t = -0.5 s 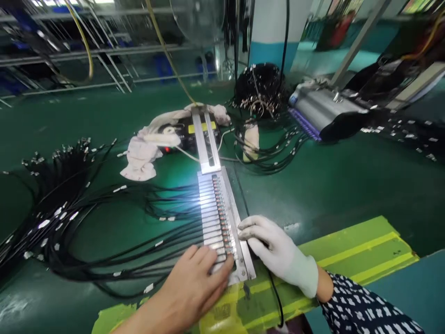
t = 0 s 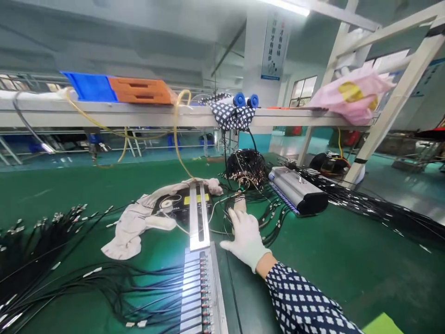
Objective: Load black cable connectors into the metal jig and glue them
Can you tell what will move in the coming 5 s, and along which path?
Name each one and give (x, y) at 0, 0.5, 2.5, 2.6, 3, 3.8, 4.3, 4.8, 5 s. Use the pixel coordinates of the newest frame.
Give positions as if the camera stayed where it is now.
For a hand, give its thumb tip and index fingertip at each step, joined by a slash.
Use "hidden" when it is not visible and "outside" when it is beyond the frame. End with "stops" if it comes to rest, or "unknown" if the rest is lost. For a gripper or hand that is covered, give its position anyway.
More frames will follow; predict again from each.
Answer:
black glue syringe with white label: hidden hidden (299, 251) (317, 242) (304, 258) (238, 237) (239, 248) (234, 256) (236, 258)
small looped bunch of black cables: (268, 213) (288, 215) (232, 216) stops
right hand: (224, 240)/(229, 212) (307, 203)/(305, 199) (305, 233)/(292, 233) (324, 230)/(311, 226) (319, 233)/(295, 236) (230, 230)/(228, 237) (220, 257)/(218, 248) (216, 263)/(213, 254) (217, 265)/(214, 254)

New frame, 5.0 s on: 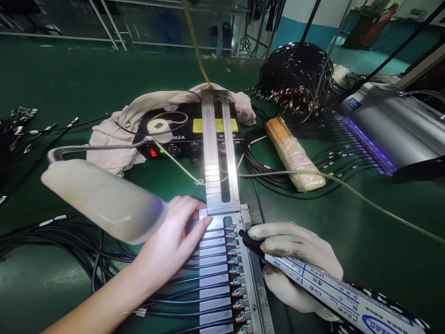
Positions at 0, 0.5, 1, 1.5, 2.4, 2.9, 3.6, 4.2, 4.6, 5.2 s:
black glue syringe with white label: (332, 295) (332, 293) (334, 297) (337, 297) (334, 287) (339, 293) (332, 285) (347, 317) (345, 310) (350, 318)
right hand: (265, 269)/(264, 255) (263, 267)/(261, 253) (266, 269)/(264, 257) (267, 269)/(265, 256) (263, 266)/(263, 251) (265, 270)/(266, 256) (265, 262)/(264, 249) (268, 282)/(267, 267) (267, 283)/(267, 267) (270, 286)/(268, 269)

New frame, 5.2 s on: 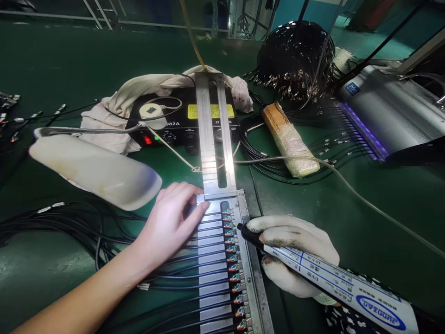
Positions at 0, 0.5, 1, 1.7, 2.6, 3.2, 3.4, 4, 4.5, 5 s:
black glue syringe with white label: (332, 280) (332, 280) (328, 271) (332, 281) (337, 290) (335, 284) (338, 288) (341, 294) (337, 287) (340, 291)
right hand: (263, 259)/(261, 244) (262, 260)/(261, 245) (261, 255)/(260, 240) (263, 259)/(261, 244) (264, 264)/(262, 250) (263, 265)/(263, 248) (265, 266)/(264, 251) (269, 265)/(267, 256) (266, 263)/(265, 251) (267, 262)/(265, 252)

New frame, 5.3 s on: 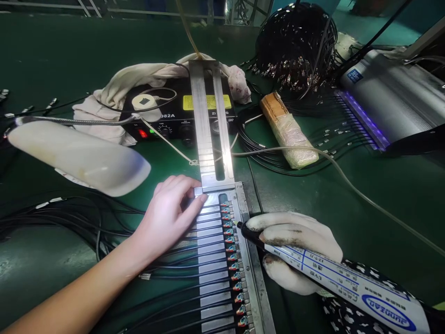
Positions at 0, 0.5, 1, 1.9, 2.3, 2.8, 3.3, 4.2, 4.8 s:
black glue syringe with white label: (337, 280) (364, 311) (339, 289) (343, 294) (342, 292) (341, 286) stops
right hand: (265, 254)/(263, 244) (279, 269)/(275, 256) (269, 260)/(263, 251) (269, 260)/(265, 252) (269, 257)/(264, 250) (268, 256)/(264, 249) (270, 258)/(265, 250) stops

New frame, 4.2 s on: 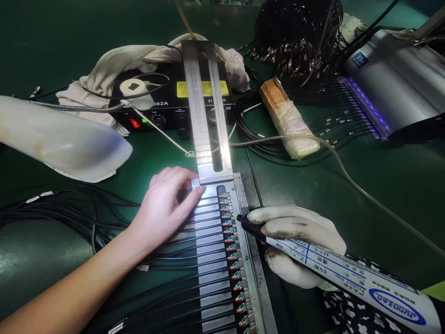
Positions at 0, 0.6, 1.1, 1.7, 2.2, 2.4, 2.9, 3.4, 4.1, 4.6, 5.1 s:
black glue syringe with white label: (342, 272) (343, 275) (347, 281) (354, 292) (352, 300) (348, 296) (352, 302) (344, 296) (346, 296) (348, 298) (368, 326)
left hand: (204, 189)/(199, 185) (204, 189)/(199, 186) (205, 189)/(199, 186) (204, 189)/(199, 186) (204, 189)/(199, 185) (204, 189)/(199, 185) (204, 189)/(198, 186) (203, 189)/(198, 187) (205, 201)/(201, 178) (212, 325)/(220, 246) outside/(221, 251)
right hand: (267, 250)/(264, 236) (267, 250)/(263, 237) (270, 253)/(265, 241) (273, 260)/(270, 249) (272, 263)/(265, 254) (272, 260)/(265, 252) (274, 265)/(268, 257) (269, 274)/(267, 255) (268, 277)/(267, 256) (268, 278)/(270, 257) (277, 288)/(276, 271)

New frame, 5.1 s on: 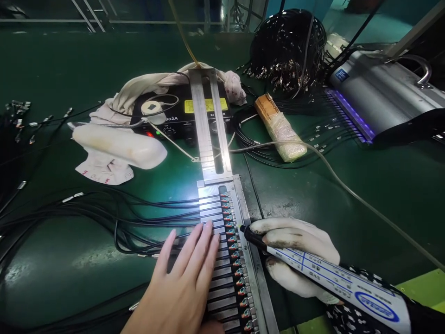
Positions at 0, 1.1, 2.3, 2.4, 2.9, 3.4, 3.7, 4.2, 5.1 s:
black glue syringe with white label: (331, 278) (329, 279) (326, 273) (328, 275) (328, 277) (331, 277) (341, 304) (330, 295) (338, 301)
left hand: (229, 315)/(223, 241) outside/(223, 245) (235, 333)/(222, 245) (235, 328)/(222, 246) (230, 313)/(222, 245) (230, 310)/(222, 245) (227, 315)/(228, 264) (224, 306)/(228, 266) (226, 315)/(227, 264)
right hand: (268, 262)/(265, 245) (264, 268)/(264, 248) (265, 264)/(263, 243) (266, 263)/(264, 245) (265, 265)/(264, 246) (267, 262)/(266, 244) (272, 275)/(269, 260) (266, 273)/(266, 257) (271, 274)/(269, 262)

